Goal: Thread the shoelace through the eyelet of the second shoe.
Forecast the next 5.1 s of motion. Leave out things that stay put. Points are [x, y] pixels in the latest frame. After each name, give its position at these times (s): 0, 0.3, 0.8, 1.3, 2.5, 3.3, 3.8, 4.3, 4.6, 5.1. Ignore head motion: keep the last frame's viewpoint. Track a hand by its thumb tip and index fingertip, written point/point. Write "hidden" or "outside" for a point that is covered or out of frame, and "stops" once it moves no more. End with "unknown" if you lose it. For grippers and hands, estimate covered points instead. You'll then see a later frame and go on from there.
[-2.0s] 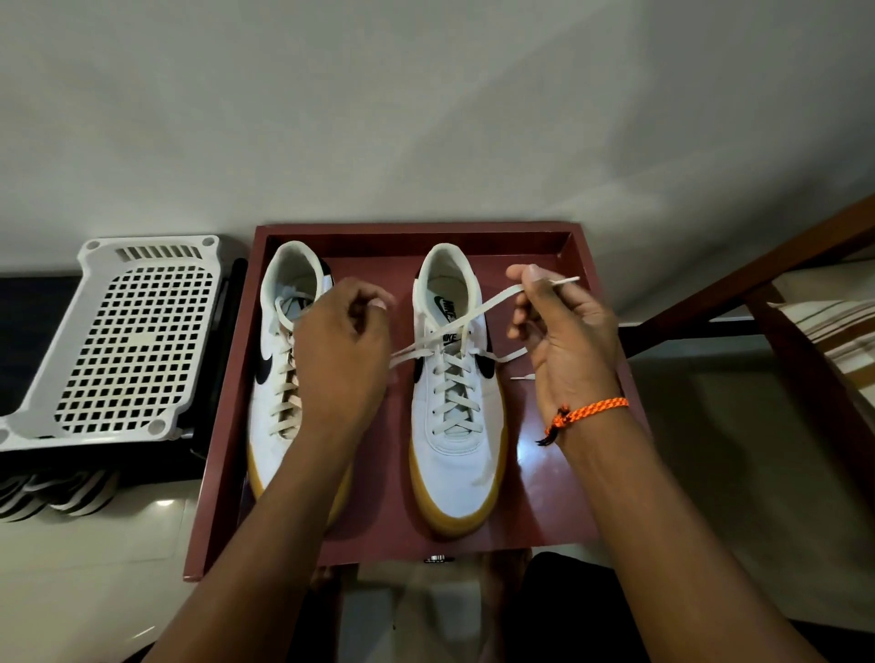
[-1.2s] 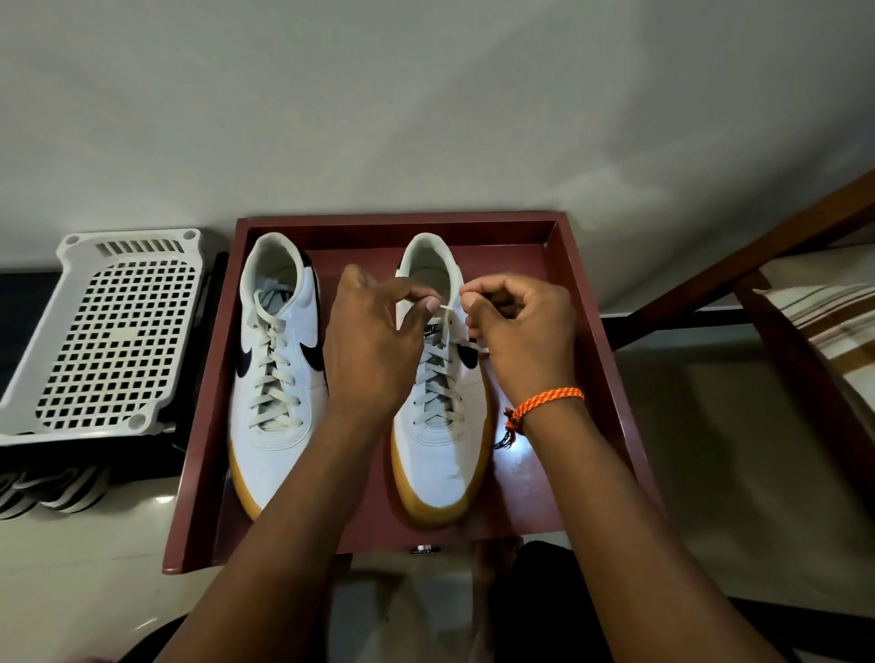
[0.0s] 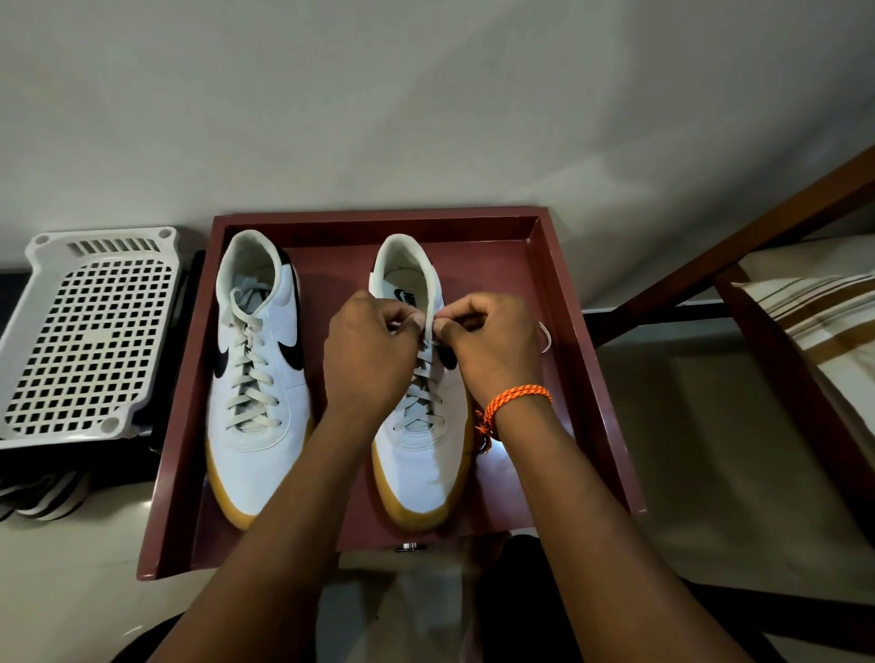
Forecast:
white shoelace: [425, 353] [429, 342] [437, 311] [406, 336] [422, 338] [396, 352] [408, 342] [411, 375] [410, 373] [410, 356]
left hand: [415, 312]/[418, 315] [440, 326]/[417, 312] [440, 328]/[414, 318] [432, 345]/[414, 317] [404, 293]/[408, 289] [367, 296]/[384, 291] [366, 291]/[384, 294] [406, 327]/[419, 346] [420, 338]/[425, 335] [367, 319]/[378, 329]
right hand: [443, 322]/[438, 321] [451, 321]/[441, 330] [505, 243]/[500, 233] [430, 324]/[436, 351] [471, 295]/[451, 307] [383, 314]/[365, 308] [430, 339]/[440, 366] [396, 298]/[396, 305] [417, 293]/[413, 290] [444, 326]/[432, 308]

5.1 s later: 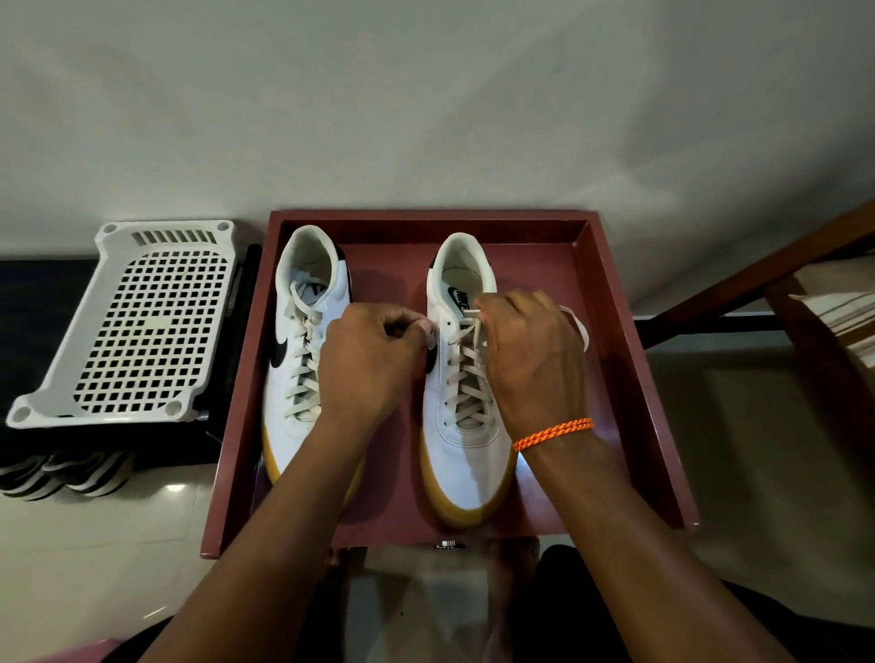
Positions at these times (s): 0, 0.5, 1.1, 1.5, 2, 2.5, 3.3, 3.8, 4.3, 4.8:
white shoelace: [465, 355] [455, 358] [462, 358] [458, 357] [457, 336] [465, 347] [457, 344] [468, 356] [468, 356] [504, 393]
left hand: [424, 317]/[434, 327] [427, 318]/[438, 325] [443, 330]/[444, 325] [433, 318]/[439, 319] [407, 290]/[417, 291] [452, 316]/[437, 339] [394, 279]/[403, 302] [444, 317]/[438, 344] [436, 302]/[442, 347] [462, 256]/[490, 278]
right hand: [498, 327]/[488, 309] [474, 320]/[471, 327] [458, 328]/[455, 327] [472, 332]/[466, 331] [468, 332]/[475, 331] [471, 330]/[470, 324] [470, 349]/[458, 301] [487, 318]/[497, 352] [495, 320]/[495, 347] [556, 260]/[540, 301]

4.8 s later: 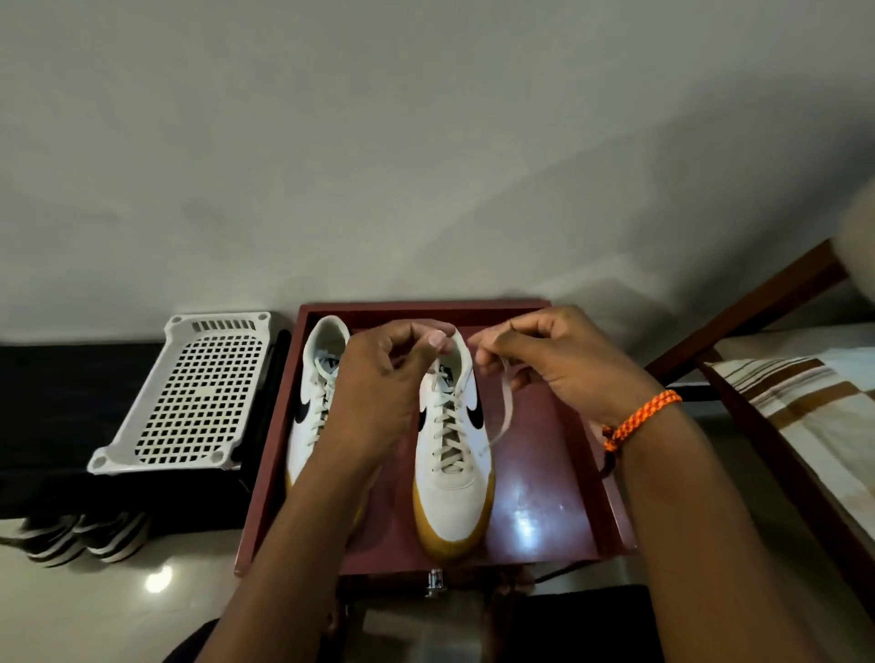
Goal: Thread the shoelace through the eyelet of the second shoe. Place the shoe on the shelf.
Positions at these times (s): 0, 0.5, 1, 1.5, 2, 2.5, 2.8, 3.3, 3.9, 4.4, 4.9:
white sneaker with gum sole: [314, 417] [314, 417] [314, 417] [314, 417] [314, 417] [314, 417] [314, 417] [332, 412] [387, 381] [424, 393] [365, 309]
white sneaker with gum sole: [451, 443] [451, 443] [451, 443] [451, 443] [451, 443] [451, 443] [451, 443] [437, 437] [401, 458] [424, 474] [325, 376]
white shoelace: [451, 410] [473, 409] [454, 367] [458, 335] [446, 352] [450, 410] [441, 414] stops
left hand: [432, 334]/[450, 347] [448, 265]/[485, 265] [452, 223]/[451, 204] [452, 230]/[477, 195] [428, 343]/[448, 332] [440, 348]/[444, 342] [414, 332]/[422, 329] [402, 344]/[395, 356] [469, 394]/[480, 370] [478, 474]/[405, 502] [343, 404]/[271, 388]
right hand: [490, 336]/[482, 361] [507, 271]/[488, 279] [494, 236]/[505, 218] [478, 204]/[500, 188] [490, 254]/[508, 245] [457, 356]/[444, 351] [472, 360]/[464, 350] [454, 352]/[455, 341] [473, 348]/[452, 337] [527, 408]/[503, 395] [448, 381]/[418, 353]

